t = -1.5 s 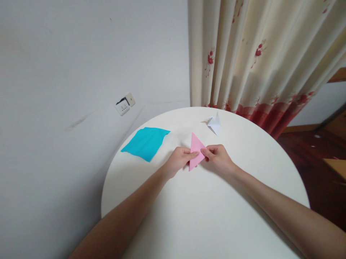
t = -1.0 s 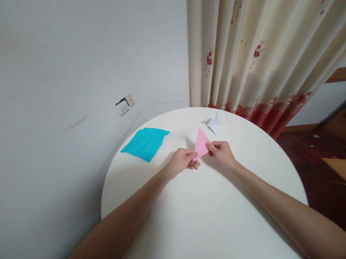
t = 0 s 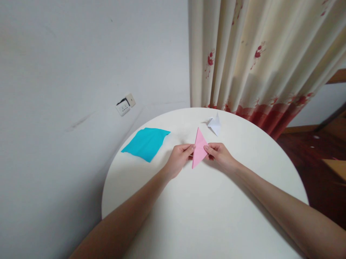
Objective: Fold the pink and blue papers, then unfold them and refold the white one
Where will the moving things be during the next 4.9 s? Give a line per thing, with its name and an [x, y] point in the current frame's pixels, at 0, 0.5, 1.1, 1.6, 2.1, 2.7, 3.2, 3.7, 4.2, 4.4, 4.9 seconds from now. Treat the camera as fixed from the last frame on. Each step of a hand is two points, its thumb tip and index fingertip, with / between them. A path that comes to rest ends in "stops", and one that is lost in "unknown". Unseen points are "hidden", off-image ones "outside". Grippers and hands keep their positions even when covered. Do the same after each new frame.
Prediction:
pink folded paper: [200, 148] [206, 139] [206, 138] [204, 141] [198, 146] [204, 142] [205, 142] [205, 139] [200, 144] [197, 148] [193, 144]
left hand: [197, 146]/[203, 150] [198, 150]/[198, 148] [196, 146]/[198, 155] [200, 148]/[203, 153] [200, 149]/[203, 153] [198, 148]/[200, 157] [199, 152]/[197, 150] [198, 152]/[199, 152] [198, 146]/[199, 155] [198, 148]/[197, 156] [192, 144]/[193, 149]
right hand: [204, 146]/[207, 156] [210, 140]/[208, 149] [210, 140]/[209, 148] [207, 141]/[209, 151] [203, 147]/[206, 156] [209, 141]/[212, 151] [210, 143]/[213, 152] [210, 140]/[211, 150] [204, 144]/[208, 154] [201, 147]/[206, 156] [208, 142]/[207, 148]

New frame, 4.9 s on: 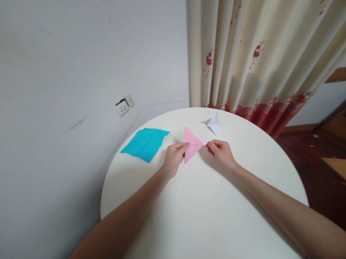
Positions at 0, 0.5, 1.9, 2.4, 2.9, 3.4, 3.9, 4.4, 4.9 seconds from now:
pink folded paper: [192, 145] [197, 143] [199, 151] [203, 148] [196, 156] [202, 149] [195, 145] [194, 146] [197, 143]
left hand: [191, 145]/[192, 150] [198, 147]/[200, 150] [199, 153]/[201, 155] [198, 153]/[201, 147] [193, 153]/[198, 154] [195, 152]/[200, 141] [196, 145]/[191, 133] [192, 143]/[192, 138] [189, 142]/[193, 136]
right hand: [208, 142]/[206, 148] [199, 150]/[199, 146] [200, 152]/[204, 155] [201, 151]/[204, 149] [201, 156]/[202, 154] [207, 146]/[205, 143] [205, 145]/[207, 137] [202, 147]/[202, 146] [202, 147]/[202, 138]

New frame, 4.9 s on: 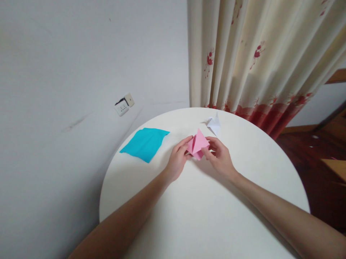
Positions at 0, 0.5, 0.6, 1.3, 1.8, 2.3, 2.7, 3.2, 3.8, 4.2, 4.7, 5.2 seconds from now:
pink folded paper: [197, 145] [198, 140] [195, 140] [192, 143] [196, 148] [190, 152] [194, 153] [198, 151] [200, 154] [204, 156] [205, 154] [205, 150]
left hand: [189, 144]/[193, 138] [193, 144]/[199, 148] [192, 142]/[196, 147] [194, 148]/[195, 145] [191, 142]/[191, 143] [188, 141]/[192, 146] [191, 143]/[193, 145] [191, 146]/[193, 147] [194, 150]/[195, 150] [196, 153]/[197, 146] [200, 161]/[196, 150] [199, 156]/[195, 150]
right hand: [202, 149]/[203, 140] [200, 152]/[206, 135] [202, 151]/[206, 136] [205, 146]/[204, 143] [208, 143]/[204, 147] [204, 150]/[196, 149] [204, 151]/[199, 148] [207, 147]/[204, 142] [206, 148]/[205, 144] [207, 146]/[207, 141] [209, 144]/[210, 139] [212, 142]/[214, 135]

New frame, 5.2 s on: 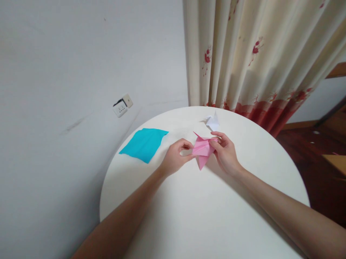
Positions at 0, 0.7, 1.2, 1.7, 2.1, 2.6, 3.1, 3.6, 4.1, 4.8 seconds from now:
pink folded paper: [203, 149] [202, 146] [201, 144] [206, 139] [199, 145] [191, 150] [194, 149] [195, 158] [191, 157] [197, 155]
left hand: [197, 155]/[193, 149] [194, 150]/[191, 149] [191, 147]/[191, 145] [189, 149]/[186, 137] [196, 154]/[192, 142] [189, 145]/[187, 144] [193, 147]/[195, 151] [196, 150]/[195, 156] [189, 144]/[189, 149] unknown
right hand: [210, 141]/[212, 134] [210, 141]/[210, 136] [210, 141]/[211, 136] [213, 138]/[213, 133] [205, 145]/[202, 142] [202, 144]/[198, 154] [197, 153]/[201, 158] [197, 153]/[200, 157] [192, 163]/[198, 168] [199, 149]/[201, 152]

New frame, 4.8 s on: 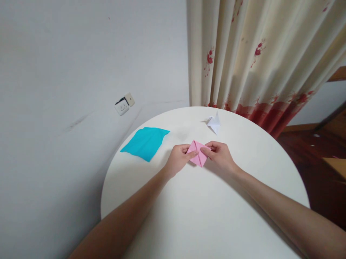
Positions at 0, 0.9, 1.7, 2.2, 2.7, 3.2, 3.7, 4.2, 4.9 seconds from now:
pink folded paper: [198, 153] [198, 145] [200, 149] [198, 145] [198, 144] [198, 145] [198, 146] [202, 157] [196, 147]
right hand: [200, 148]/[203, 151] [205, 148]/[201, 142] [207, 142]/[206, 142] [204, 146]/[202, 139] [204, 147]/[202, 139] [204, 146]/[203, 142] [205, 145]/[204, 146] [204, 144]/[210, 155] [199, 151]/[202, 156]

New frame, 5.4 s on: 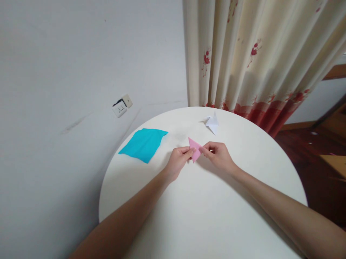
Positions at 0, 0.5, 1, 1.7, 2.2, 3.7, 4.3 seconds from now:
pink folded paper: [195, 149] [193, 153] [193, 157] [195, 149] [198, 151] [199, 155] [203, 165]
left hand: [196, 149]/[196, 158] [196, 148]/[197, 155] [191, 144]/[193, 147] [195, 146]/[197, 157] [202, 151]/[201, 161] [204, 154]/[203, 163] [204, 161]/[203, 172]

